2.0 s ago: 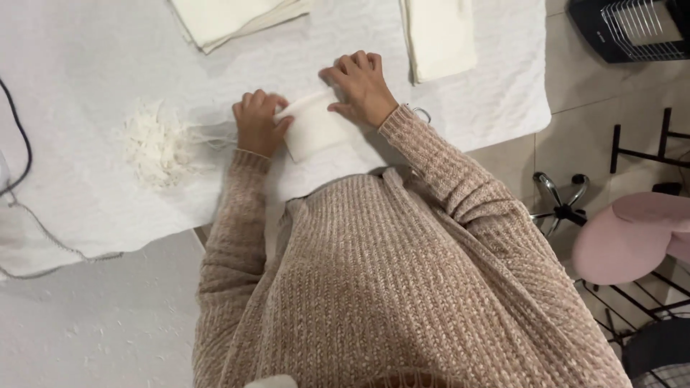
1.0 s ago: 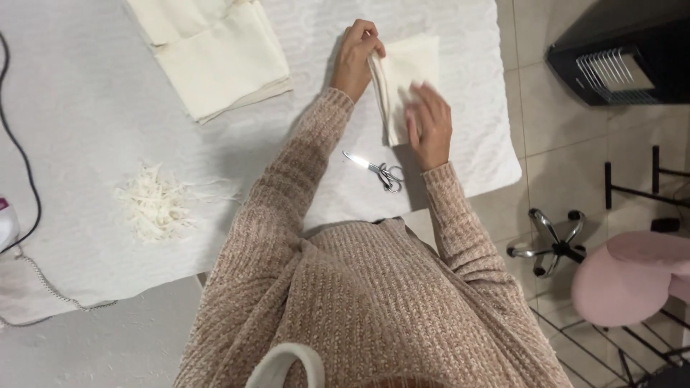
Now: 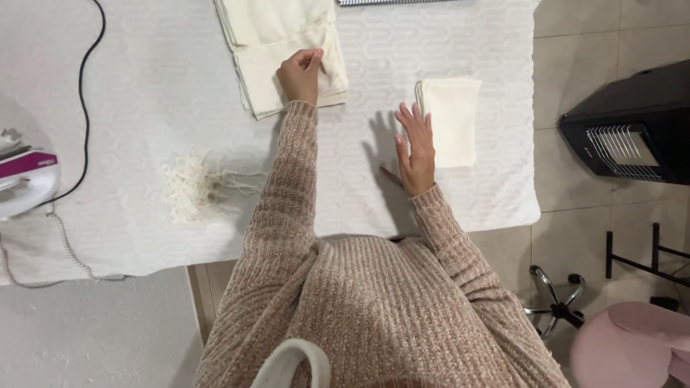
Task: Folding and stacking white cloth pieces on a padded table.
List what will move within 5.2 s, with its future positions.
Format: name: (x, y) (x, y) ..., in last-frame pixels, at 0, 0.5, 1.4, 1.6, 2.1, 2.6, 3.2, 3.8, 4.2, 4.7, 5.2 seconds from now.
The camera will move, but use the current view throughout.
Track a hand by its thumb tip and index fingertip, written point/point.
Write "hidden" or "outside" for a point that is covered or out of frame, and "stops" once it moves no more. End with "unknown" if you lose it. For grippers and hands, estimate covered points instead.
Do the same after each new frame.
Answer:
white cloth piece: (291, 71) (349, 133) (317, 170) (320, 168) (334, 148) (339, 158) (351, 160) (352, 187) (352, 189) (350, 193) (364, 185)
left hand: (321, 56)/(318, 52) (288, 127)/(297, 121) (346, 186)/(344, 185) (338, 176)/(333, 167) (337, 164)/(334, 168) (333, 147)/(325, 151) (344, 160)/(340, 159) (349, 188)/(338, 195) (340, 176)/(335, 185) (336, 183)/(339, 176) (350, 215)/(355, 209)
right hand: (394, 133)/(394, 113) (366, 111)/(387, 105) (362, 183)/(364, 184) (355, 173)/(361, 166) (333, 163)/(347, 144) (335, 162)/(348, 164) (342, 163)/(362, 163) (343, 164)/(359, 169) (352, 181)/(364, 187) (358, 172)/(365, 177) (346, 170)/(351, 160)

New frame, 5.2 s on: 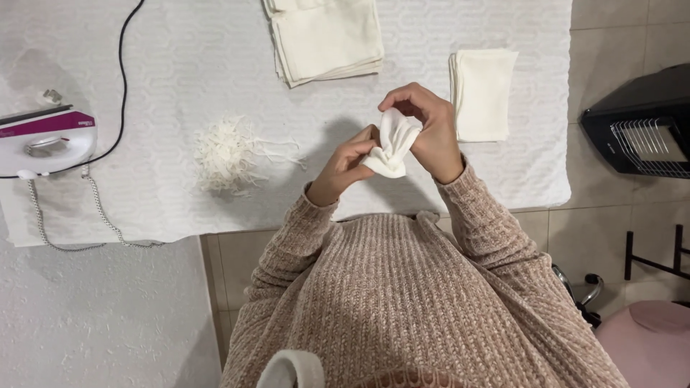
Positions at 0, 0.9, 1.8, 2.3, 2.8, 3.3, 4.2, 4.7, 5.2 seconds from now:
white cloth piece: (392, 144) (375, 140) (361, 133) (365, 125) (369, 132) (384, 129) (352, 134) (355, 132) (362, 126)
left hand: (379, 169)/(383, 166) (369, 163)/(372, 160) (329, 117)/(361, 104) (352, 119)/(364, 109) (371, 115)/(371, 118) (370, 141)/(367, 124) (306, 134)/(302, 128) (330, 113)/(342, 126) (330, 111)/(330, 111)
right hand: (379, 120)/(384, 108) (375, 109)/(378, 99) (386, 118)/(362, 108) (383, 124)/(363, 110) (388, 153)/(369, 142) (390, 137)/(374, 120) (389, 120)/(388, 111) (379, 129)/(375, 107) (420, 97)/(412, 93)

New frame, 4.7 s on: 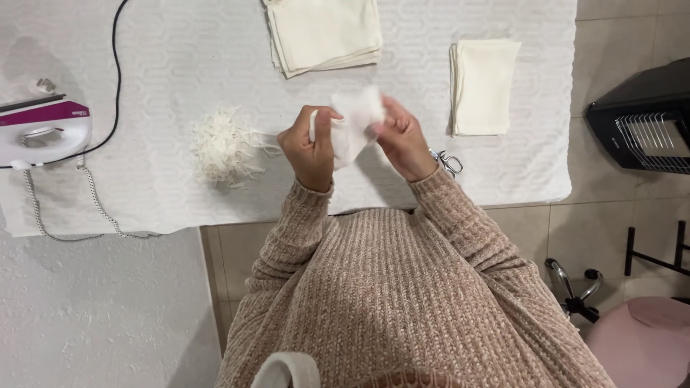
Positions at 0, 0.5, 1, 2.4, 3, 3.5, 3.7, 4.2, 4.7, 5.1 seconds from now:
white cloth piece: (351, 125) (360, 119) (368, 145) (368, 138) (361, 138) (389, 108) (455, 101) (489, 90) stops
metal scissors: (445, 162) (445, 162) (445, 162) (445, 162) (445, 162) (445, 162) (445, 162) (445, 162) (445, 164) (468, 178)
left hand: (325, 107)/(338, 120) (325, 104)/(326, 105) (321, 115)/(323, 120) (337, 124)/(342, 127) (337, 123)/(322, 99) (366, 78)/(364, 71) (469, 48)/(472, 41) (436, 37)/(440, 33) (360, 59)/(360, 39) (348, 44)/(351, 38)
right hand: (377, 122)/(373, 98) (419, 88)/(410, 83) (413, 119)/(403, 122) (389, 136)/(393, 117) (405, 148)/(419, 124) (409, 133)/(413, 126) (465, 135)/(478, 126) (486, 143)/(506, 142) (441, 170)/(444, 157) (429, 166)/(433, 155)

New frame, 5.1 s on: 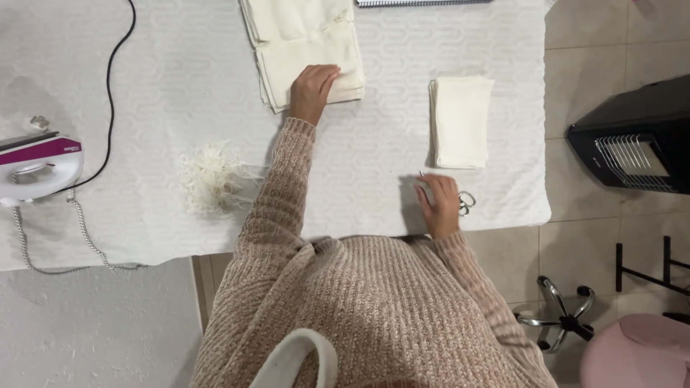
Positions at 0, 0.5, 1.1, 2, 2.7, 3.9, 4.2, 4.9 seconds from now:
white cloth piece: (308, 69) (365, 145) (360, 144) (401, 146) (399, 143) (399, 167) (400, 171) (393, 175)
metal scissors: (453, 197) (468, 183) stops
left hand: (335, 73)/(337, 68) (326, 126)/(334, 124) (375, 187)/(372, 186) (386, 148)/(393, 144) (389, 136)/(388, 145) (384, 149)/(389, 145) (392, 186)/(386, 182) (391, 195)/(387, 165)
right hand: (415, 186)/(419, 176) (383, 166)/(388, 159) (392, 192)/(399, 172) (405, 151)/(415, 151) (397, 139)/(412, 144) (404, 144)/(418, 152) (394, 151)/(402, 144) (390, 159)/(391, 153)

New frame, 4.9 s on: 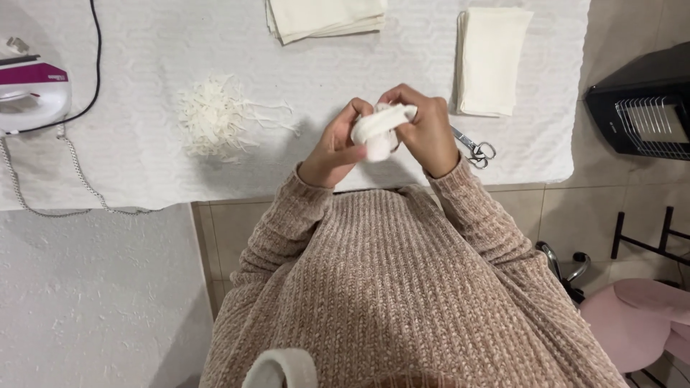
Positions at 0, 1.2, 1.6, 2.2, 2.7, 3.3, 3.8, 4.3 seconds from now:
white cloth piece: (381, 128) (381, 140) (380, 140) (363, 130) (374, 130) (371, 142) (359, 125) (382, 105)
left hand: (376, 152)/(375, 117) (381, 117)/(374, 111) (371, 139)/(371, 125) (351, 91)/(360, 88) (348, 126)/(357, 109) (352, 161)/(373, 137) (361, 136)/(365, 122) (316, 94)/(324, 93)
right hand: (381, 111)/(382, 105) (387, 129)/(397, 136) (381, 103)/(396, 115) (381, 156)/(366, 153) (394, 118)/(367, 106) (367, 107)/(360, 116) (383, 142)/(393, 112) (456, 87)/(460, 87)

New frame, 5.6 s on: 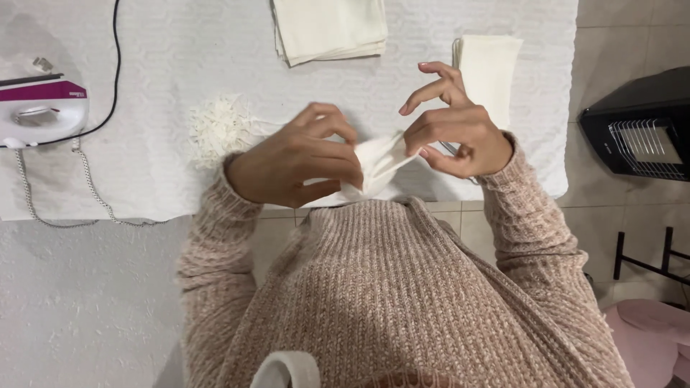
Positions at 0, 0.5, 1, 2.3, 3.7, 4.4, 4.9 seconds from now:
white cloth piece: (379, 162) (373, 129) (386, 131) (377, 145) (378, 145) (397, 128) (479, 143)
left hand: (352, 183)/(354, 184) (360, 150)/(329, 138) (347, 132)/(348, 134) (342, 125)/(341, 123) (378, 147)/(377, 118) (397, 142)/(389, 126) (450, 118)/(461, 102)
right hand: (415, 148)/(415, 153) (404, 137)/(408, 132) (403, 138)/(413, 135) (414, 120)/(417, 119) (378, 141)/(400, 111) (390, 149)/(394, 126) (515, 141)/(515, 147)

